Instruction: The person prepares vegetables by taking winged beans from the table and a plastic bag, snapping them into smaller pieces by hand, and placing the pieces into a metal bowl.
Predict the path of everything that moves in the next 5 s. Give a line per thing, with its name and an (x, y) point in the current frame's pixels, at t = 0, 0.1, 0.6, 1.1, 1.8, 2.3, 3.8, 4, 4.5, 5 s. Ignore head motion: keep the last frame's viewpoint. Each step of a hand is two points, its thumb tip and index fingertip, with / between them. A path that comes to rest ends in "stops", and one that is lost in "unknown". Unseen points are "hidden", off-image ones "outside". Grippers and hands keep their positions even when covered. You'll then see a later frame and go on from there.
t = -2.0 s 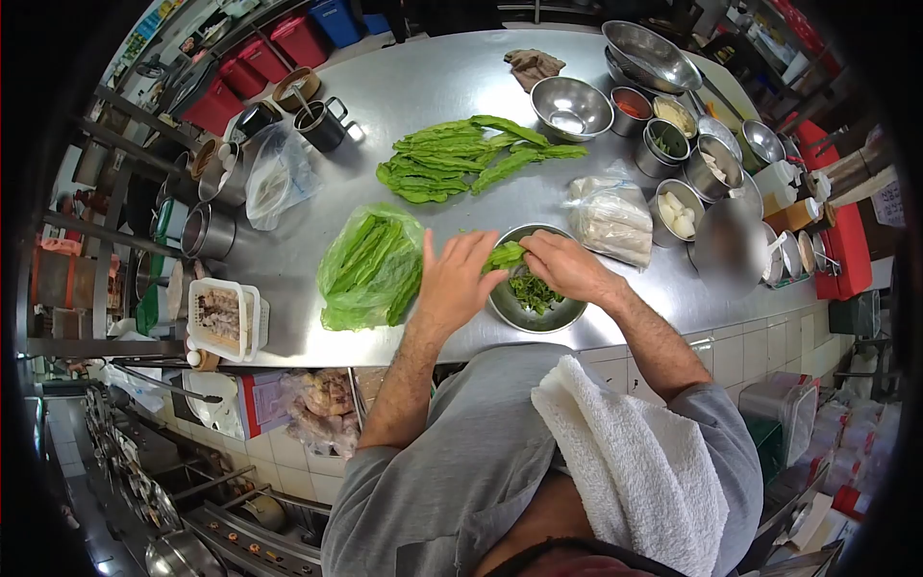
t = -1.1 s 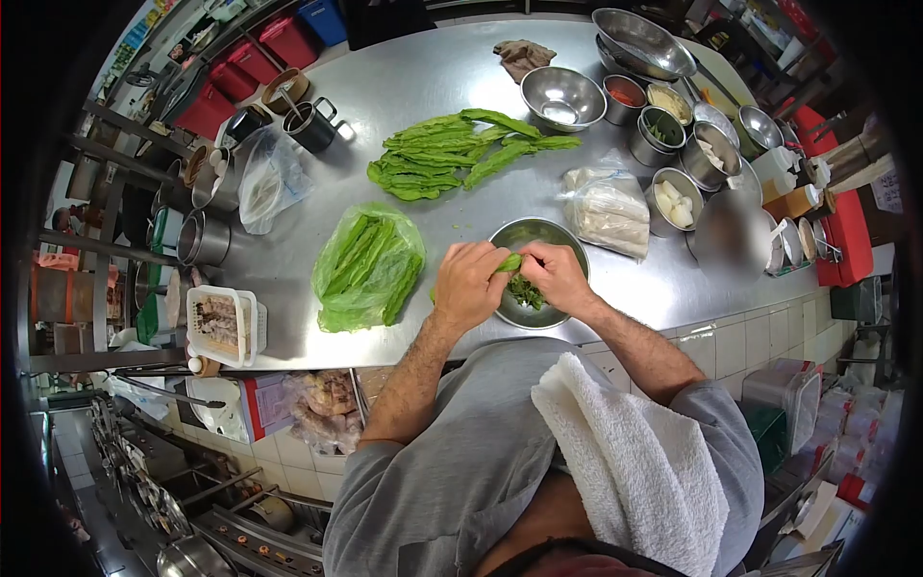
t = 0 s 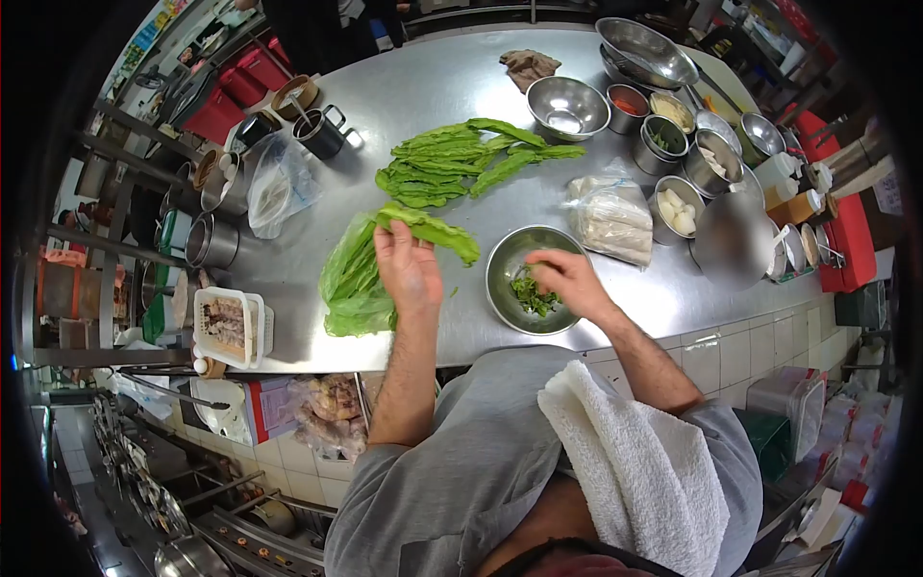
winged bean: (431, 231) (453, 231) (475, 250) (515, 273) (521, 259) (520, 265) hidden hidden hidden hidden
left hand: (393, 222)/(393, 210) (414, 221)/(414, 210) (514, 264)/(518, 227) (512, 278)/(514, 261) (517, 265)/(520, 249) (516, 274)/(521, 255) (378, 256)/(366, 239) (356, 268)/(342, 251) (382, 316)/(371, 301) (366, 313)/(360, 309)
right hand: (535, 270)/(527, 263) (507, 270)/(501, 265) (525, 260)/(528, 256) (527, 279)/(530, 272) (534, 253)/(521, 259) (530, 267)/(532, 268) (545, 284)/(538, 276) (518, 279)/(510, 270) (433, 277)/(416, 263) (411, 271)/(414, 255)

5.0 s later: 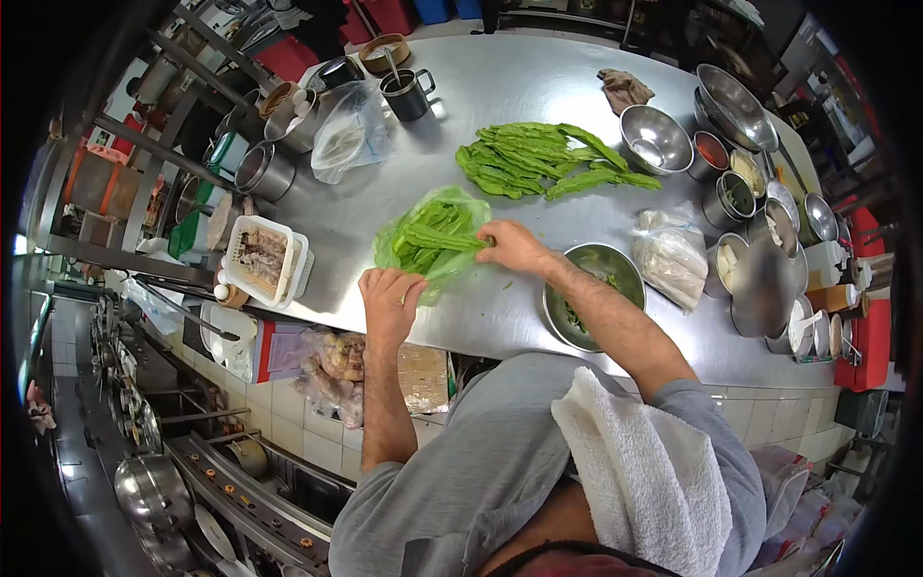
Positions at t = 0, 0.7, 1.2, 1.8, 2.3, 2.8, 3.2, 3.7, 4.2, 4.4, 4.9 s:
green plastic bag of winged beans: (433, 242) (433, 240) (436, 220) (440, 211) (452, 206) stops
winged bean: (578, 182) (578, 182) (578, 182) (578, 182) (568, 185) (536, 226) (538, 254) (545, 273) (507, 226) (514, 220) (562, 259)
left hand: (423, 284)/(418, 278) (380, 234)/(366, 225) (379, 254)/(398, 234) (371, 230)/(371, 212) (507, 231)/(499, 201) (535, 233)/(531, 213) (542, 265)/(542, 246) (555, 279)/(555, 267) (482, 194)/(481, 180) (481, 194)/(476, 178) (550, 253)/(559, 219)
right hand: (475, 254)/(480, 239) (499, 204)/(484, 179) (497, 179)/(481, 142) (552, 160)/(539, 146) (564, 183)/(566, 169) (551, 239)/(555, 209) (564, 270)/(562, 258) (562, 279)/(565, 277) (580, 291)/(580, 293) (583, 294)/(583, 272) (584, 272)/(593, 275)

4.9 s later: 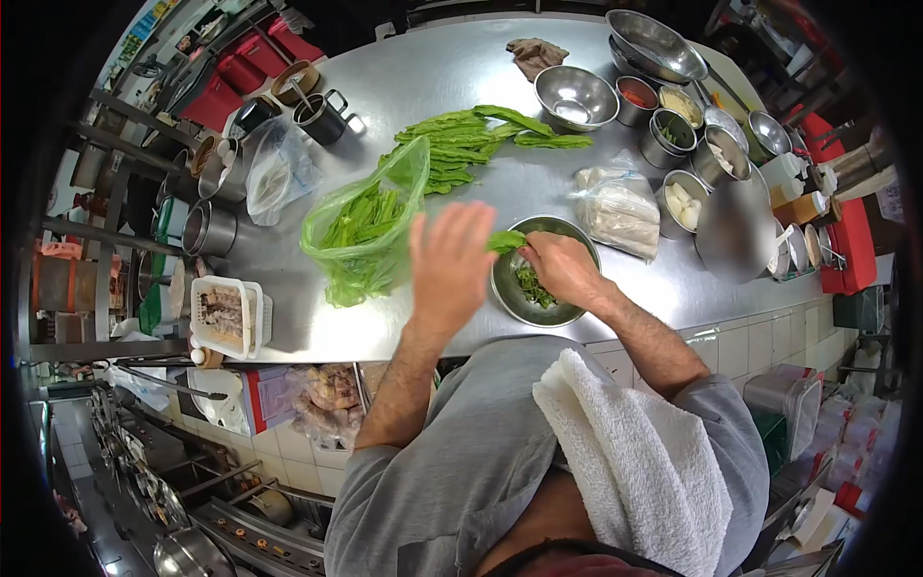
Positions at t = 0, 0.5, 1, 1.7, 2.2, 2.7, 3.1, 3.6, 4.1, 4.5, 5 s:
winged bean: (498, 242) (503, 270) (507, 253) (496, 281) (490, 270) (486, 266) (493, 262) (491, 265) (388, 220) hidden hidden
left hand: (476, 243)/(472, 207) (515, 279)/(516, 256) (519, 262)/(519, 244) (484, 234)/(489, 227) (498, 253)/(499, 240) (488, 245)/(493, 243) (488, 241)/(494, 243) (499, 251)/(500, 252) (361, 201)/(371, 198) (389, 200)/(367, 181) (364, 260)/(345, 229)
right hand: (523, 250)/(534, 250) (524, 273)/(532, 273) (528, 250)/(527, 269) (502, 245)/(501, 264) (517, 242)/(514, 258) (506, 259)/(506, 270) (508, 266)/(511, 264) (508, 253)/(503, 272) (528, 281)/(527, 282) (542, 284)/(540, 265) (566, 154)/(562, 136)

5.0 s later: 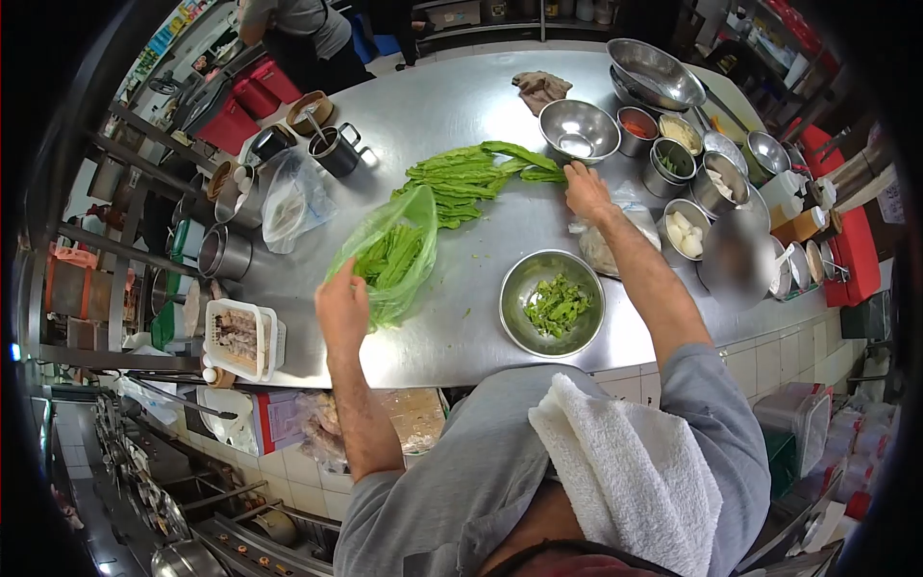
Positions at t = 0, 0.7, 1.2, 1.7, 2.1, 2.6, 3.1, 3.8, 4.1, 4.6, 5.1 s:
winged bean: (548, 175) (512, 216) (518, 287) (504, 293) (473, 308) (465, 318) (450, 270) (471, 283) (474, 310) (482, 316) (375, 247)
left hand: (377, 292)/(358, 262) (437, 253)/(404, 220) (512, 288)/(501, 248) (494, 301)/(487, 284) (517, 313)/(518, 293) (507, 315)/(513, 306) (424, 247)/(425, 240) (515, 298)/(515, 266) (519, 315)/(518, 303) (526, 310)/(526, 301) (363, 230)/(360, 217)
right hand: (570, 188)/(565, 170) (532, 246)/(524, 243) (529, 296)/(521, 305) (536, 300)/(538, 310) (528, 302)/(530, 309) (520, 313)/(529, 316) (537, 308)/(538, 306) (529, 305)/(541, 306) (530, 316)/(538, 315) (533, 304)/(540, 316) (545, 307)/(555, 312)

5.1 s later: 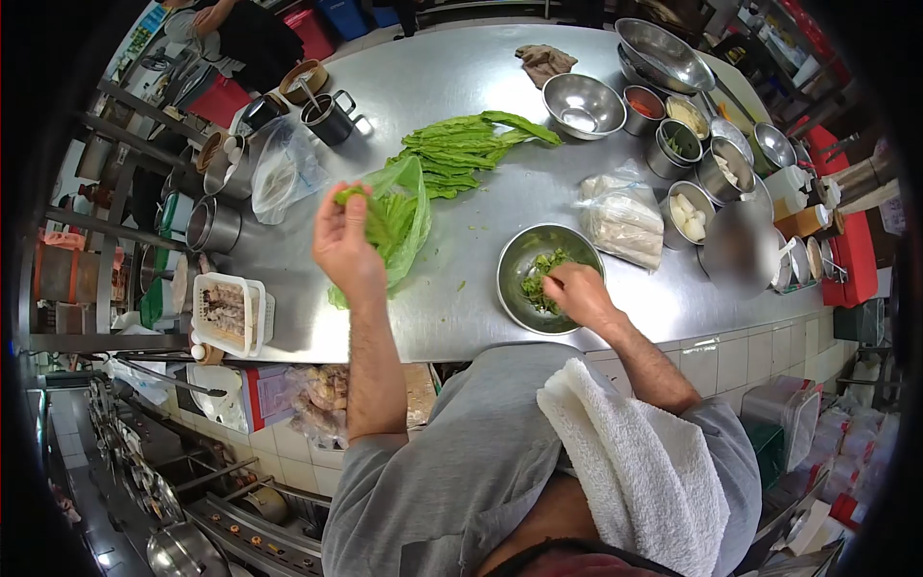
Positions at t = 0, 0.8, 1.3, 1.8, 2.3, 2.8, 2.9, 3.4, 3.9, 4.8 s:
green plastic bag of winged beans: (391, 231) (376, 238) (367, 217) stops
winged bean: (522, 124) (522, 124) (509, 116) (490, 129) (453, 265) (450, 280) (453, 282) (491, 279) (460, 225) (526, 268)
left hand: (356, 195)/(353, 182) (345, 263)/(332, 234) (332, 262)/(325, 235) (415, 241)/(401, 209) (494, 269)/(489, 249) (498, 273)/(492, 255) (502, 276)/(497, 262) (497, 245)/(500, 240) (413, 210)/(412, 200) (524, 278)/(526, 257)
right hand: (544, 283)/(554, 288) (427, 238)/(413, 205) (529, 143)/(520, 119) (521, 167)/(516, 154) (521, 260)/(516, 241) (511, 273)/(517, 264) (513, 275)/(520, 267) (519, 260)/(521, 275) (521, 279)/(521, 264) (533, 276)/(538, 275)

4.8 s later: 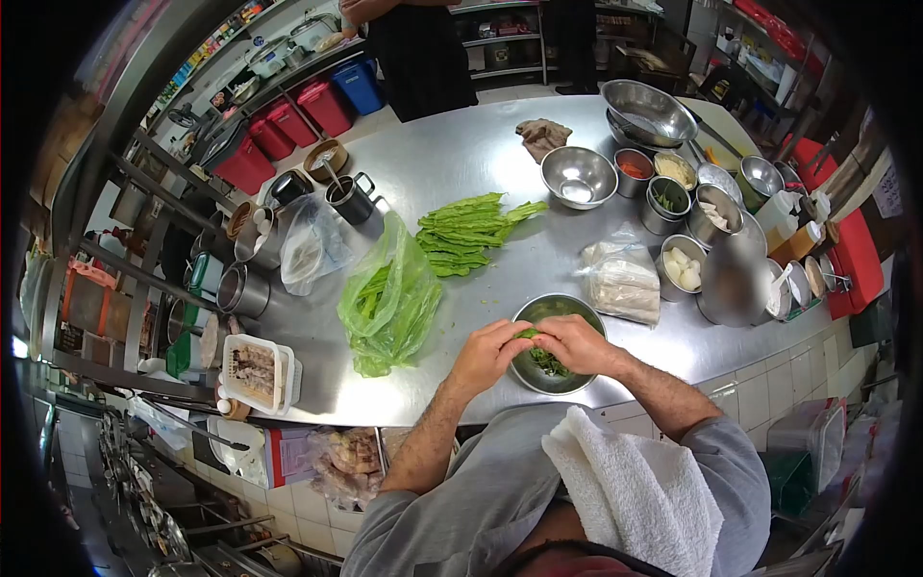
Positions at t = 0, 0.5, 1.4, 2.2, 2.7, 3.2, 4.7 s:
winged bean: (525, 335) (520, 319) (520, 324) (528, 325) (336, 292) hidden hidden
left hand: (527, 344)/(529, 326) (524, 325)/(526, 313) (528, 331)/(532, 320) (532, 334)/(529, 322) (300, 290)/(298, 276) (446, 296)/(434, 270) (436, 515)/(360, 288)
right hand: (535, 341)/(541, 340) (531, 319)/(528, 331) (542, 331)/(542, 319) (542, 326)/(534, 337) (570, 329)/(573, 334) (577, 340)/(570, 326) (553, 338)/(547, 325)

